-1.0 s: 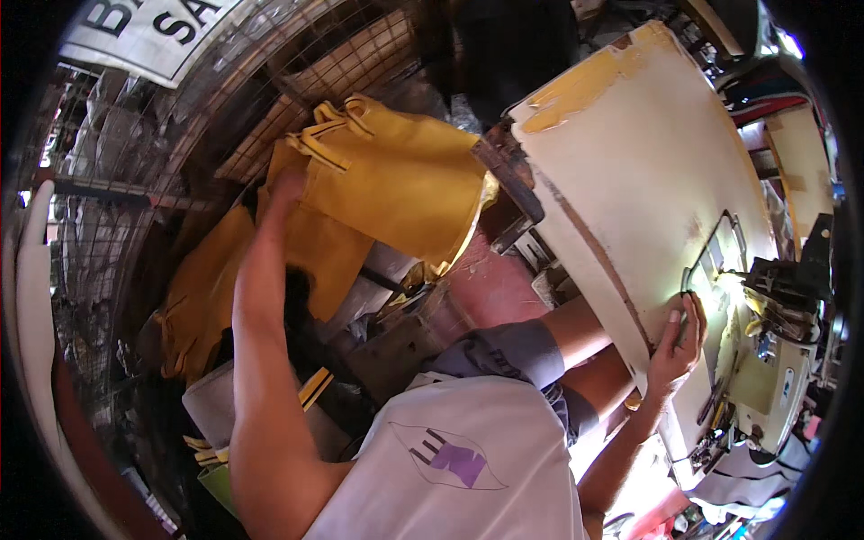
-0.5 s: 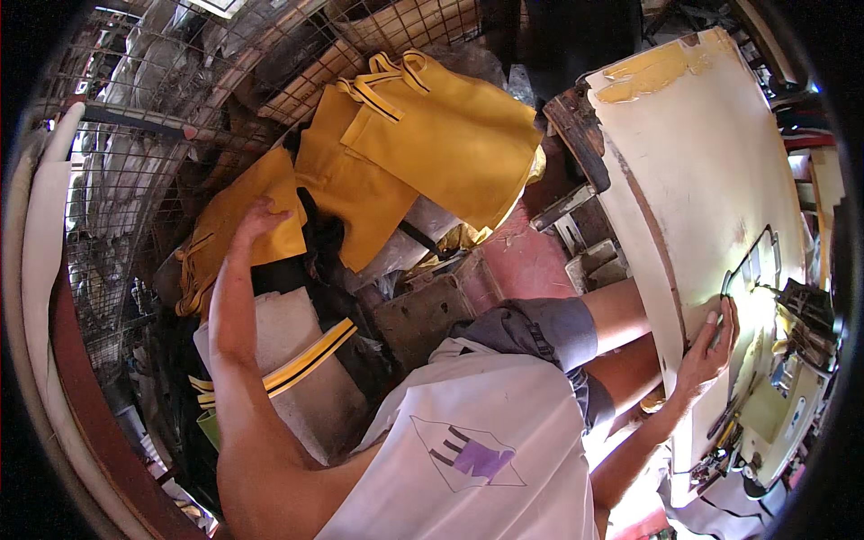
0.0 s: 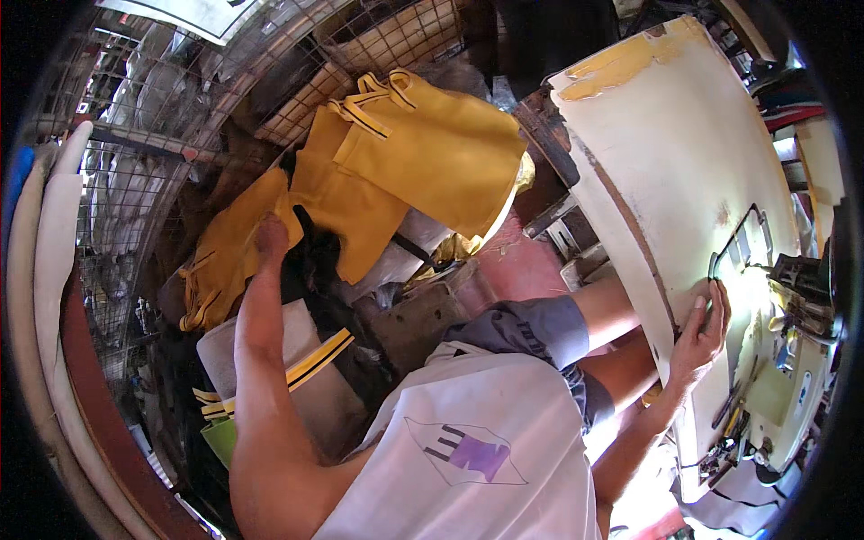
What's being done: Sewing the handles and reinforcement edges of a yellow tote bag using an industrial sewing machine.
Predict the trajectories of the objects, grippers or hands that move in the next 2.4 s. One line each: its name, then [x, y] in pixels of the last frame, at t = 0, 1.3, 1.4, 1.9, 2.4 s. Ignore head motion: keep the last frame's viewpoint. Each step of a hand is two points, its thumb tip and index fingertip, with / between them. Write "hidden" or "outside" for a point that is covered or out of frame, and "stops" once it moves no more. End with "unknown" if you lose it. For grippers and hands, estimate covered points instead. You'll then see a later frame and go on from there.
yellow tote bag panel with handles: [236, 246] [406, 154] [416, 157] [437, 139] [433, 143]
left hand: [278, 226]/[272, 221] [325, 132]/[319, 129] [358, 126]/[349, 126] [377, 90]/[373, 73] [407, 227]/[399, 210]

